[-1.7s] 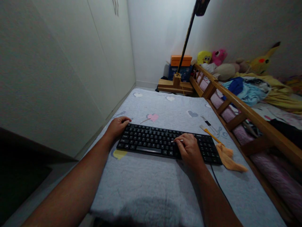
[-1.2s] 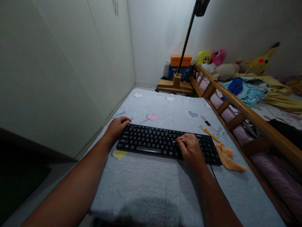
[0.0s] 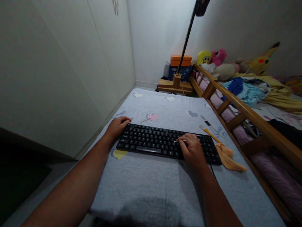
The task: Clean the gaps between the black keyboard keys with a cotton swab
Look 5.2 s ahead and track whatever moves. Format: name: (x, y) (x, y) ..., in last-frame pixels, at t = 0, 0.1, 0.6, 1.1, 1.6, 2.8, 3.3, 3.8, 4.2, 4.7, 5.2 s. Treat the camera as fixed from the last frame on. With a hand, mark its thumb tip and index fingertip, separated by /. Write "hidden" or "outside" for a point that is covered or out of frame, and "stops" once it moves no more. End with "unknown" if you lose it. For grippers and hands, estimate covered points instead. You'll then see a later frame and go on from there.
cotton swab: (180, 141) (180, 141) (178, 141) (181, 142) (180, 144) (183, 141) (183, 140) (184, 141) (185, 144) (185, 141) (185, 144)
right hand: (180, 140)/(177, 143) (180, 140)/(177, 143) (178, 140)/(175, 142) (181, 140)/(178, 144) (180, 141)/(178, 146) (183, 139)/(180, 143) (183, 139)/(180, 143) (184, 140)/(182, 144) (185, 142)/(182, 146) (185, 140)/(182, 144) (185, 142)/(183, 148)

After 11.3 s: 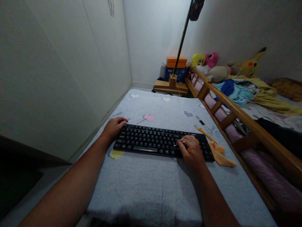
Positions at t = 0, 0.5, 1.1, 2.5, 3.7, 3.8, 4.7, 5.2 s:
cotton swab: (179, 144) (182, 143) (182, 144) (186, 144) (186, 143) (186, 144) (186, 144) (182, 145)
right hand: (179, 142)/(177, 146) (181, 142)/(179, 146) (182, 142)/(179, 146) (186, 142)/(185, 147) (187, 142)/(183, 146) (187, 142)/(184, 147) (186, 143)/(184, 148) (182, 143)/(179, 147)

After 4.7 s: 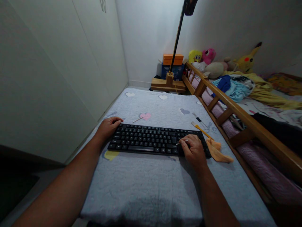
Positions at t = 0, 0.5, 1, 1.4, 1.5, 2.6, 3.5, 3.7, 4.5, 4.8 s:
cotton swab: (182, 142) (178, 142) (182, 142) (182, 143) (182, 143) (182, 142) (177, 142) (176, 143) (171, 143) (172, 145)
right hand: (182, 141)/(180, 145) (178, 141)/(176, 145) (183, 141)/(181, 145) (183, 141)/(181, 146) (183, 141)/(181, 146) (182, 141)/(180, 145) (177, 141)/(174, 145) (176, 141)/(173, 145) (171, 142)/(168, 145) (171, 143)/(169, 147)

